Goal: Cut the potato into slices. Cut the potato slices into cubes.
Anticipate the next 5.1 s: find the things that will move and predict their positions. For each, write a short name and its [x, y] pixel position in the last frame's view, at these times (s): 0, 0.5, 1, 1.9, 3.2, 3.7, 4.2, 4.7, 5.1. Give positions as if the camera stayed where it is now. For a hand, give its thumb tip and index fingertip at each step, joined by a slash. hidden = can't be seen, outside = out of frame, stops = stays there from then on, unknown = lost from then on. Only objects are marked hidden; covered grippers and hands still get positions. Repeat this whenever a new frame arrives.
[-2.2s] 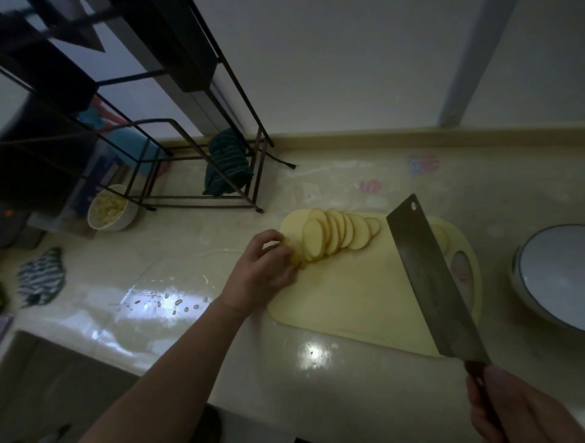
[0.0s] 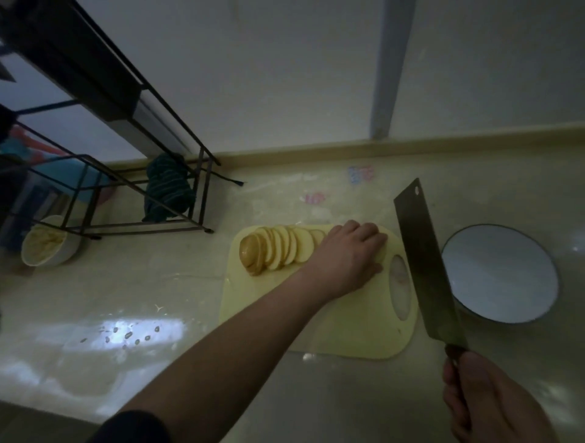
cleaver with dark red handle: [428, 265] [408, 272] [393, 278] [388, 274] [405, 288] [400, 304] [368, 325] [357, 312] [361, 328]
potato slice with wide brown rim: hidden [334, 259] [337, 281] [328, 285] [339, 260] [331, 240] stops
small thin potato end slice: [318, 237] [318, 237] [318, 237] [289, 229] [355, 279] hidden hidden hidden hidden
left hand: [382, 262]/[387, 227] [340, 274]/[335, 246] [335, 283]/[336, 266] [290, 235]/[298, 220] [329, 269]/[342, 248] [349, 296]/[357, 283] [351, 318]/[357, 310] [344, 315]/[345, 306] [343, 321]/[343, 309]

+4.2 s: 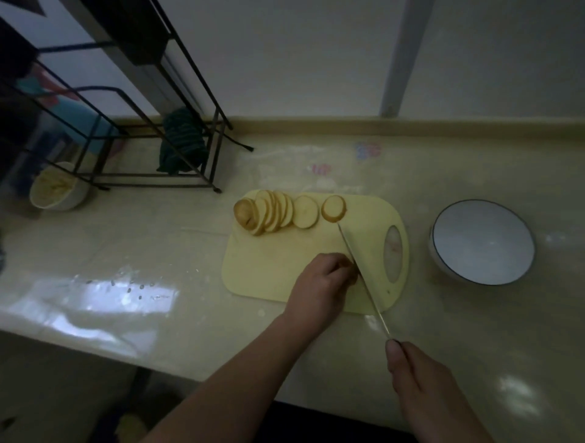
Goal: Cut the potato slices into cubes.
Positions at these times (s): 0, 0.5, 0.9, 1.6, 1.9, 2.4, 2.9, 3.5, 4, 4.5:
cleaver with dark red handle: [363, 279] [355, 264] [357, 278] [350, 268] [353, 263] [343, 269] [350, 276] [347, 268] [342, 275] [333, 268]
left hand: [346, 278]/[352, 272] [340, 272]/[342, 267] [338, 280]/[339, 269] [335, 277]/[338, 267] [336, 276]/[335, 270] [331, 281]/[331, 273] [332, 280]/[334, 273] [329, 280]/[328, 278] stops
right hand: [387, 341]/[385, 366] [395, 302]/[419, 336] [406, 306]/[432, 341] [402, 294]/[423, 331] [405, 278]/[433, 321] [399, 302]/[430, 335] [414, 306]/[434, 343] [406, 296]/[432, 330] [402, 301]/[433, 338] [387, 295]/[414, 326]

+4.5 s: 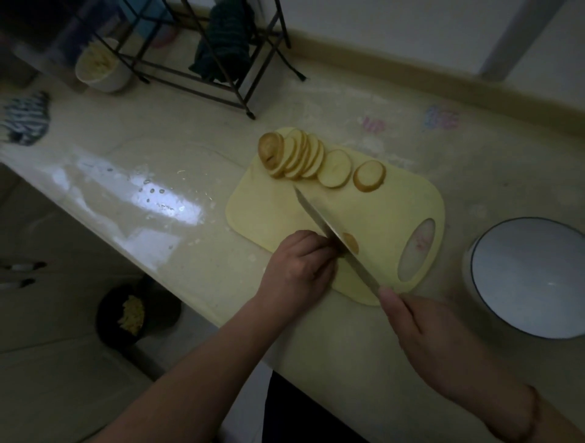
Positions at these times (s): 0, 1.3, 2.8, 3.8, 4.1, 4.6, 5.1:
cleaver with dark red handle: [337, 240] [342, 270] [408, 242] [409, 245] [403, 239] [389, 245] [384, 250]
small thin potato end slice: [347, 243] [353, 246] [353, 242] [348, 243] [350, 231] [373, 241] [367, 237]
left hand: [329, 251]/[334, 246] [365, 204]/[347, 195] [343, 246]/[348, 244] [343, 246]/[351, 237] [348, 237]/[349, 226] [374, 244]/[364, 232] [359, 248]/[364, 236]
right hand: [386, 292]/[403, 336] [391, 321]/[398, 354] [462, 320]/[448, 366] [459, 320]/[441, 365] [447, 303]/[423, 347] [436, 309]/[434, 354] [440, 321]/[441, 360]

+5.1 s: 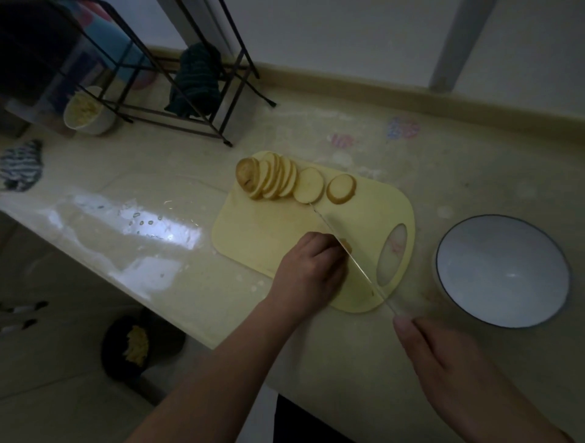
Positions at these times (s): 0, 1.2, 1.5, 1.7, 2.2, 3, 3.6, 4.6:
cleaver with dark red handle: [353, 259] [364, 254] [354, 258] [354, 264] [352, 260] [352, 265] [346, 258] [357, 281]
left hand: [339, 258]/[342, 247] [338, 255]/[339, 249] [337, 257]/[338, 251] [336, 257]/[339, 250] [337, 256]/[340, 250] [334, 258]/[335, 252] [334, 254]/[333, 252] [330, 260]/[331, 255]
right hand: [404, 322]/[415, 360] [413, 308]/[419, 351] [408, 318]/[414, 362] [409, 323]/[408, 364] [407, 321]/[397, 349] [411, 332]/[411, 364] [396, 316]/[400, 358] [433, 362]/[408, 380]

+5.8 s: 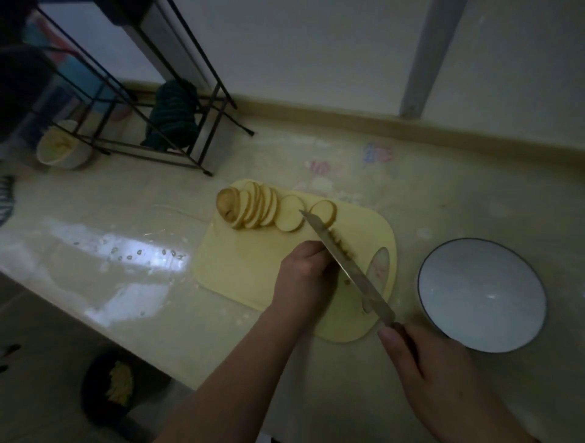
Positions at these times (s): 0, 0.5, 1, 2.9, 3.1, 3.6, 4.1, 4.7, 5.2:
cleaver with dark red handle: [349, 268] [355, 303] [352, 307] [356, 324] [334, 299] [322, 289] [328, 285] [361, 269] [360, 279]
potato slice with wide brown rim: [323, 213] [323, 213] [323, 213] [268, 236] [297, 278] [301, 276] [301, 276] hidden hidden
small thin potato end slice: [342, 247] [337, 260] stops
left hand: [331, 262]/[338, 254] [324, 271]/[317, 266] [337, 263]/[325, 272] [277, 242]/[269, 219] [297, 282]/[300, 258] [303, 285]/[299, 261] [311, 278]/[300, 262] [323, 262]/[324, 253] [314, 270]/[311, 263]
right hand: [386, 328]/[390, 354] [398, 370]/[387, 342] [374, 349]/[397, 375] [373, 396]/[381, 375] [380, 363]/[378, 388] [368, 349]/[380, 383] [374, 340]/[390, 379] [409, 350]/[410, 382] [417, 361]/[404, 377]

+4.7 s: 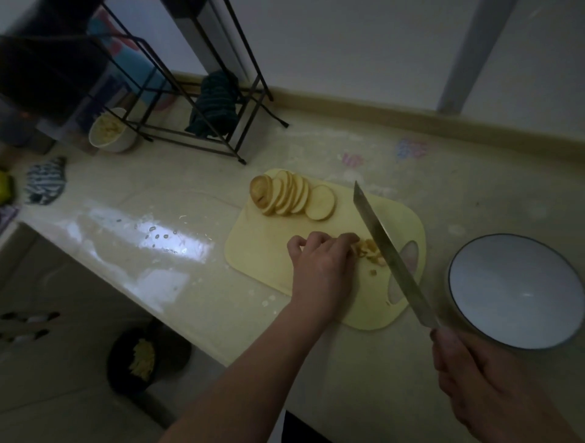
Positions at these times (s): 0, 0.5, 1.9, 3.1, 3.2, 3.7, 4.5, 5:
cleaver with dark red handle: [393, 256] [392, 265] [348, 283] [351, 271] [349, 271] [355, 290] [343, 274] [356, 296]
left hand: [351, 251]/[352, 243] [342, 257]/[340, 251] [333, 275]/[333, 266] [328, 275]/[328, 269] stops
right hand: [441, 332]/[437, 368] [450, 341]/[431, 363] [419, 357]/[384, 346] [401, 327]/[410, 371] [400, 330]/[408, 372] [434, 373]/[407, 381] [397, 333]/[396, 367] [423, 354]/[411, 388]

